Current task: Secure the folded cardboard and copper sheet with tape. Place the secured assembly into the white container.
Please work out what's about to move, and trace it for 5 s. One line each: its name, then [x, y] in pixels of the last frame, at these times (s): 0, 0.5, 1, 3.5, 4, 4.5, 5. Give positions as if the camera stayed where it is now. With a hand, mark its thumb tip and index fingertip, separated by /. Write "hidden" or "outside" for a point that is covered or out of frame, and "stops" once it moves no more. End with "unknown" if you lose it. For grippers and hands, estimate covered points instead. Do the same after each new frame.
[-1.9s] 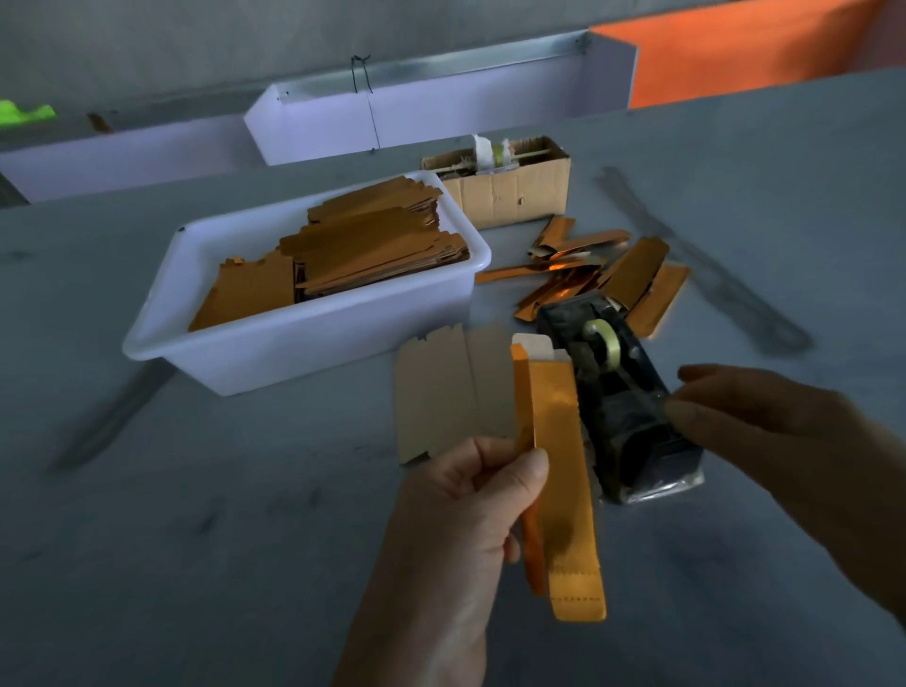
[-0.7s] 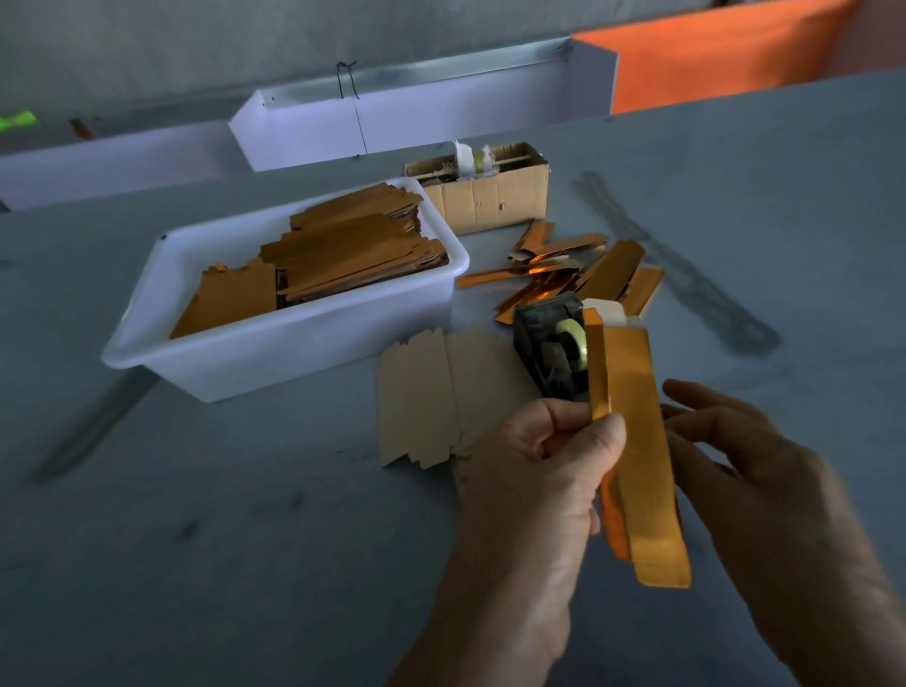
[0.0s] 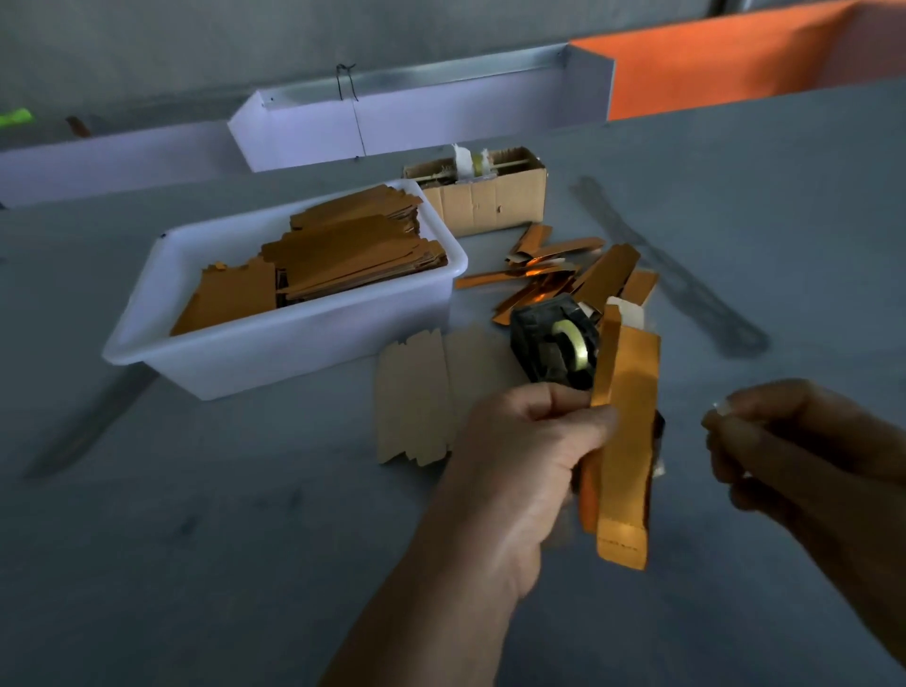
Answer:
copper foil cardboard box blank: [624, 432] [595, 426] [591, 423] [606, 286] [593, 271] stops
copper foil cardboard box blank: hidden hidden hidden [445, 388] [424, 369] [407, 367] [420, 372]
left hand: [615, 410]/[627, 419] [604, 410]/[619, 416] [586, 406]/[609, 423] [450, 379]/[377, 363] [445, 386]/[428, 359] [445, 361]/[444, 359] [439, 291]/[415, 330]
right hand: [783, 479]/[701, 438] [592, 440]/[582, 332] [573, 433]/[584, 324] [632, 277]/[676, 254] [509, 339]/[498, 299] [447, 395]/[438, 351] [440, 412]/[446, 333]

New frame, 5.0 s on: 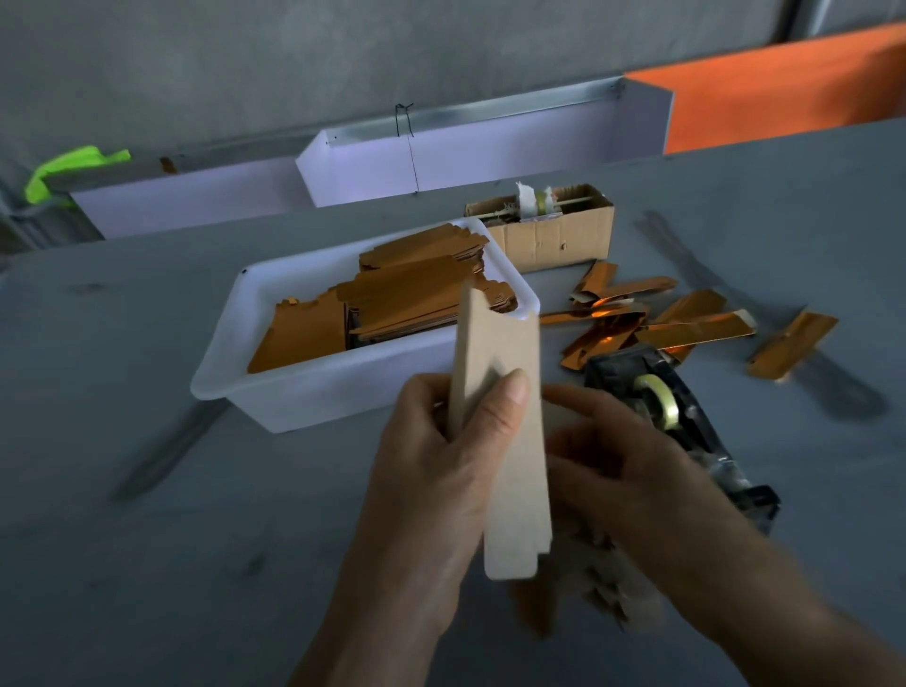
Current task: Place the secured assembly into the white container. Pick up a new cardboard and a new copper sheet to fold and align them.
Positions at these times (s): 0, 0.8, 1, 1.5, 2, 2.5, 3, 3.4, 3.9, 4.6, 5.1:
copper foil cardboard box blank: [507, 432] [523, 426] [520, 426] [525, 423] [542, 427] [562, 425] [571, 436] [557, 433] [559, 441] [504, 482] [475, 456]
left hand: [545, 358]/[500, 387] [516, 445]/[485, 410] [506, 436]/[495, 406] [476, 439]/[517, 398] [493, 420]/[539, 423] [520, 398]/[523, 406] [511, 401]/[522, 412] [510, 406]/[515, 419] [503, 406]/[512, 414] [449, 424]/[440, 379] [520, 441]/[484, 401]
right hand: [525, 475]/[527, 387] [583, 462]/[563, 461] [579, 467]/[557, 458] [573, 440]/[561, 452] [607, 453]/[583, 424] [626, 463]/[598, 454] [615, 474]/[612, 459] [597, 449]/[564, 392] [593, 477]/[601, 425] [557, 427]/[554, 415] [546, 462]/[531, 451]

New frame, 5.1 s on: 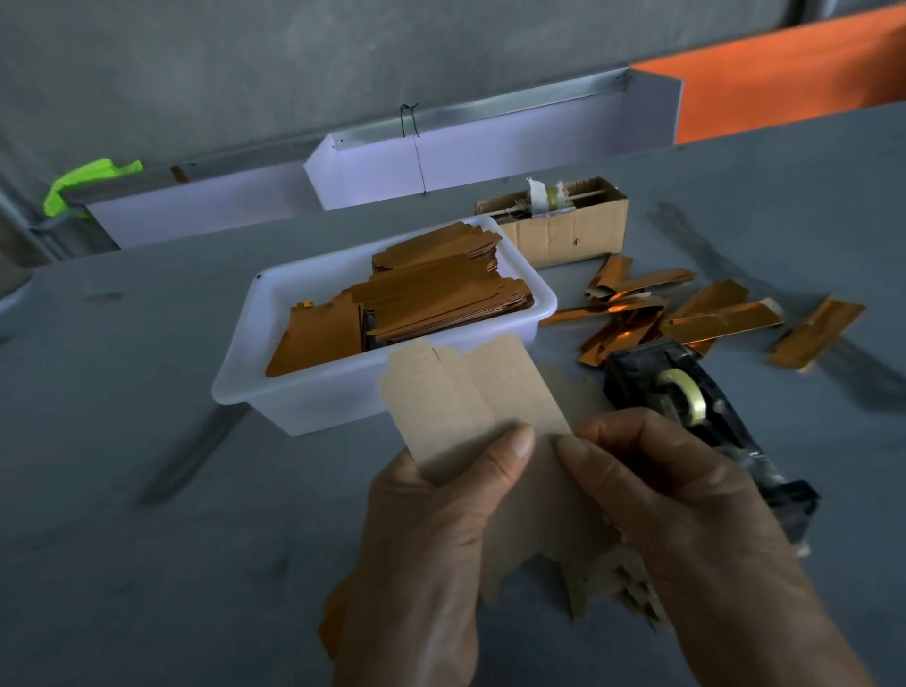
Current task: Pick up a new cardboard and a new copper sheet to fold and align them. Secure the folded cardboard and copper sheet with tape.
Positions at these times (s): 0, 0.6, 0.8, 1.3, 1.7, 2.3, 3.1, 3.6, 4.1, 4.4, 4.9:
copper foil cardboard box blank: [503, 456] [511, 449] [517, 455] [506, 435] [520, 438] [574, 507] [603, 482] [629, 549] [700, 553] [714, 508] [780, 527]
left hand: [548, 440]/[508, 400] [557, 438]/[532, 416] [535, 433]/[522, 430] [550, 430]/[560, 455] [544, 425]/[566, 437] [557, 469]/[557, 449] [605, 557]/[605, 502] [623, 567]/[627, 567] [688, 519]/[690, 515] [673, 477]/[700, 496] [738, 496]/[756, 509]
right hand: [578, 461]/[559, 450] [564, 453]/[557, 429] [548, 453]/[566, 450] [523, 516]/[518, 426] [525, 514]/[516, 424] [567, 480]/[544, 473] [557, 473]/[553, 499] [599, 470]/[609, 527] [753, 484]/[732, 475] [740, 473]/[734, 493] [809, 490]/[767, 492]

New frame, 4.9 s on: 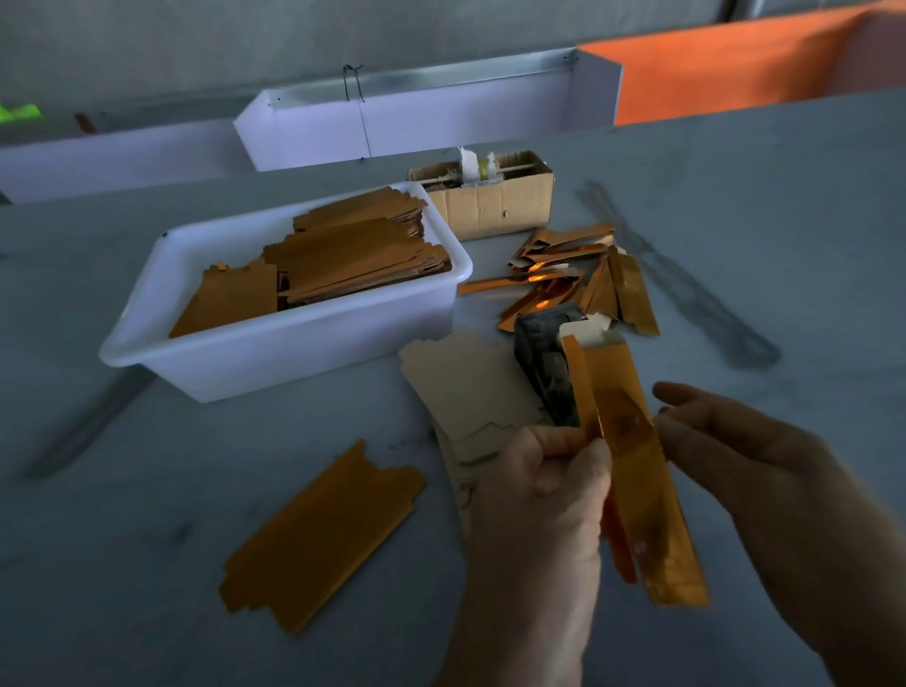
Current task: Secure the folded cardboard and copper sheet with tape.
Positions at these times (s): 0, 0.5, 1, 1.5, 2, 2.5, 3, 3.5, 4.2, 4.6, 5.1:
copper foil cardboard box blank: [634, 460] [653, 455] [639, 454] [590, 461] [572, 469] [576, 480] [568, 452] [536, 438] [600, 251] [608, 301] [617, 293]
copper foil cardboard box blank: [321, 537] [321, 537] [321, 537] [321, 537] [321, 537] [321, 537] [321, 537] [321, 537] [321, 537] [338, 547] [371, 552]
left hand: [604, 436]/[617, 446] [622, 422]/[635, 435] [616, 414]/[632, 426] [582, 418]/[596, 424] [571, 435]/[584, 448] [578, 451]/[599, 460] [560, 429]/[581, 457] [539, 415]/[543, 418] [350, 490]/[317, 453] [319, 522]/[309, 509] [357, 514]/[361, 517]
right hand: [654, 425]/[629, 432] [642, 458]/[639, 477] [657, 451]/[660, 471] [630, 456]/[583, 437] [596, 468]/[585, 346] [563, 460]/[582, 361] [547, 462]/[569, 359] [531, 432]/[569, 341] [601, 243]/[614, 245] [625, 289]/[631, 284] [511, 412]/[493, 373]

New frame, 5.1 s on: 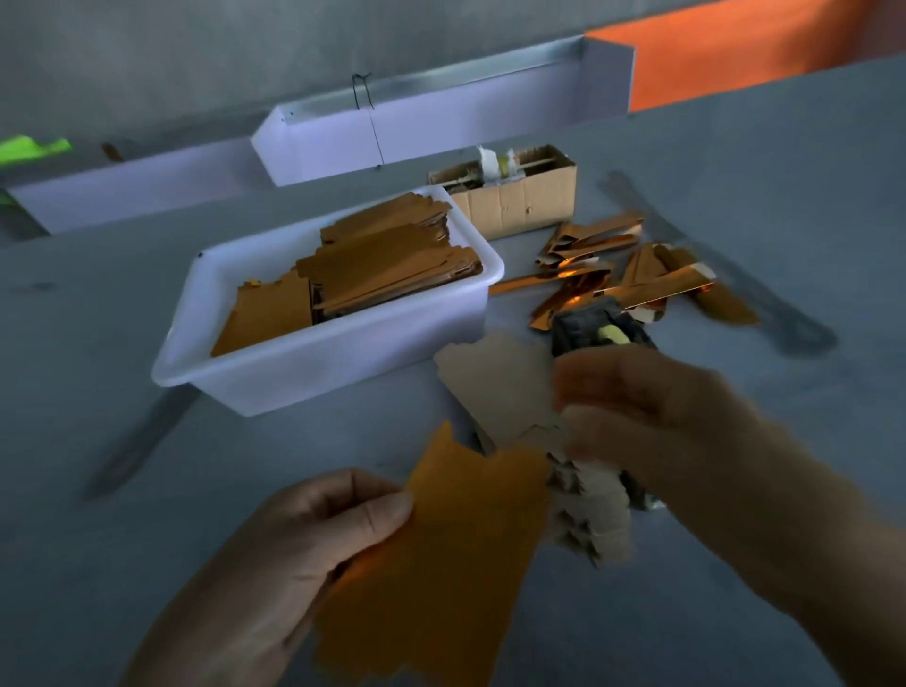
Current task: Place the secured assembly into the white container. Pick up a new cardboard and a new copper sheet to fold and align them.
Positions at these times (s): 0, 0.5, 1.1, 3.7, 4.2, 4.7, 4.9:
copper foil cardboard box blank: [436, 564] [456, 566] [437, 533] hidden [406, 508] [461, 518] [483, 510]
left hand: [415, 524]/[416, 526] [443, 541]/[427, 536] [395, 582]/[383, 561] unknown
right hand: [564, 415]/[540, 376] [507, 534]/[482, 504] [501, 517]/[455, 506] unknown

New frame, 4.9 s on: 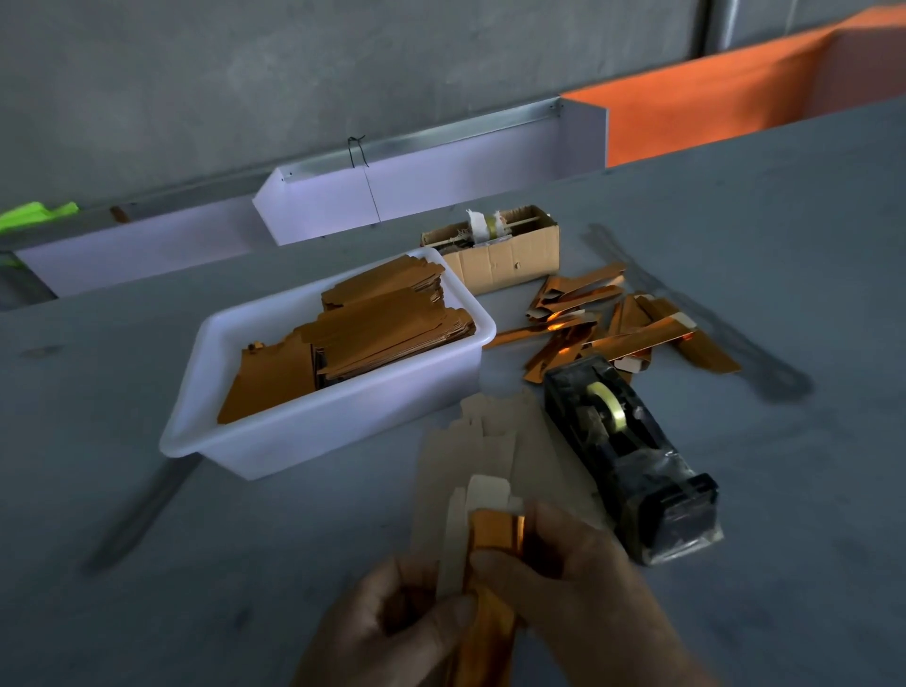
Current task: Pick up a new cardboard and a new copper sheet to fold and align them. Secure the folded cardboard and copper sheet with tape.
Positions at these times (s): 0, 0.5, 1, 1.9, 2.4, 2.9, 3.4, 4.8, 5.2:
copper foil cardboard box blank: [481, 588] [499, 558] [533, 499] [536, 508] [549, 534] [623, 534] [662, 503] [676, 495] [679, 498]
left hand: [488, 636]/[473, 592] [501, 511]/[482, 492] [511, 538]/[515, 521] [511, 492]/[510, 509] [541, 528]/[546, 538] [622, 522]/[621, 547] [639, 483]/[661, 518] [662, 469]/[662, 482] [663, 489]/[674, 488]
right hand: [465, 561]/[466, 537] [485, 504]/[493, 501] [505, 481]/[512, 486] [512, 469]/[523, 461] [668, 405]/[667, 414] [661, 466]/[660, 483] [681, 468]/[672, 481] [773, 527]/[757, 520] [728, 512]/[661, 478]

